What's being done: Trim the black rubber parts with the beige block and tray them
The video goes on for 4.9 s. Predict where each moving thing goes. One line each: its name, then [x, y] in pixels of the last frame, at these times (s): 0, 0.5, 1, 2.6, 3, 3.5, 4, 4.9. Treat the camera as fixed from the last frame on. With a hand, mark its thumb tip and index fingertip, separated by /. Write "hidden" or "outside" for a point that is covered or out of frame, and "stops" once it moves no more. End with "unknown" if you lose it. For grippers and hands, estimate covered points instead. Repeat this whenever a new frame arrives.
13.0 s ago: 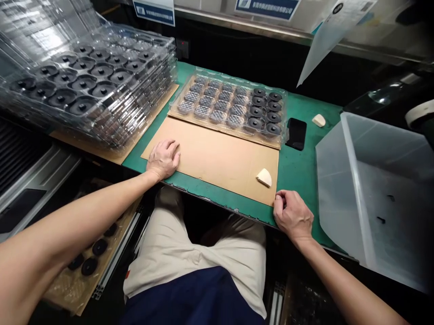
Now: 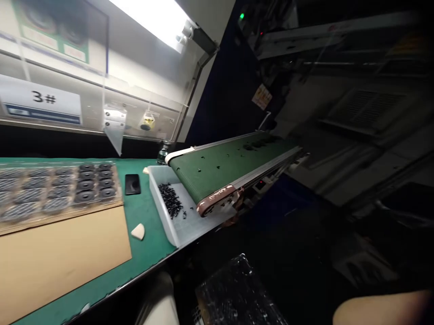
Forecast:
beige wedge block: [138, 232] [138, 232] [138, 232] [138, 232] [138, 232] [138, 232] [138, 232] [129, 243]
black rubber disc: hidden hidden hidden [35, 257] outside outside outside outside
black rubber disc: hidden hidden hidden [58, 235] [32, 278] [26, 286] stops
black rubber disc: hidden hidden hidden hidden [71, 219] [85, 225] stops

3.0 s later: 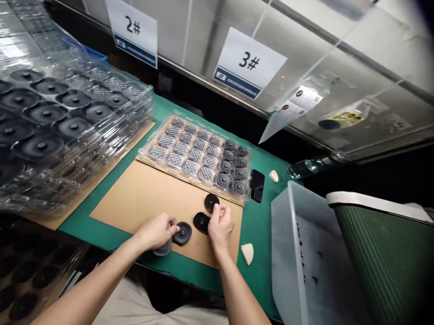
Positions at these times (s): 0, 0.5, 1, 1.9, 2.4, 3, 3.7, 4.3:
beige wedge block: [248, 253] [248, 253] [248, 253] [239, 267] outside outside outside outside
black rubber disc: [162, 247] outside outside outside outside outside outside outside
black rubber disc: [212, 203] [216, 213] stops
left hand: [178, 228]/[170, 234] outside/[157, 324] outside outside outside outside outside outside
right hand: [219, 206]/[218, 211] outside outside [247, 279]/[239, 265] outside outside outside outside

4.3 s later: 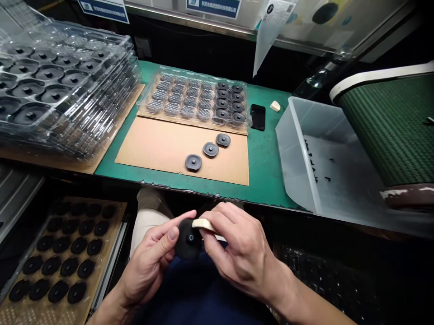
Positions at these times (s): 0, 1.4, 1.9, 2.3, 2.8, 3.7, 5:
beige wedge block: [203, 225] [192, 227] [191, 227] [184, 233] [187, 224] [175, 251] hidden
black rubber disc: [189, 238] [181, 238] [174, 217] [180, 246] [178, 217] [177, 255] [178, 225]
left hand: [174, 226]/[187, 213] [171, 226]/[182, 213] [166, 223]/[164, 201] [174, 223]/[188, 231] [178, 234]/[169, 204] [175, 229]/[186, 236] [165, 230]/[168, 204]
right hand: [208, 231]/[203, 234] [199, 229]/[192, 231] [193, 223]/[201, 237] [195, 233]/[182, 230] [189, 227]/[198, 239] [189, 242]/[177, 241] [197, 221]/[195, 232]

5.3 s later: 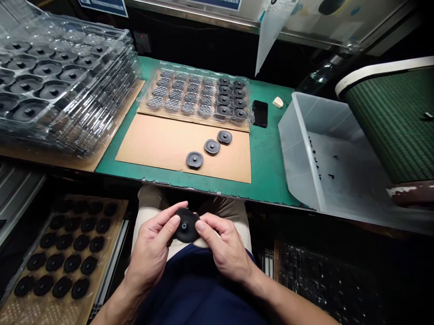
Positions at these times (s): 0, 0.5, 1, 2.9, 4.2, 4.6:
beige wedge block: hidden hidden [204, 239] [171, 237] [205, 258] [211, 228]
black rubber disc: [185, 226] [180, 227] [191, 223] [72, 287] [91, 310] [91, 310]
black rubber disc: [195, 160] [195, 160] [195, 160] [195, 160] [194, 242] [178, 245]
left hand: [181, 216]/[184, 203] [194, 223]/[186, 217] [190, 225]/[187, 203] [68, 282]/[68, 285] [187, 247]/[189, 229] [175, 259]/[177, 225]
right hand: [197, 222]/[200, 239] [192, 234]/[197, 251] [202, 219]/[200, 236] [168, 230]/[171, 229] [200, 243]/[200, 256] [210, 232]/[208, 217]

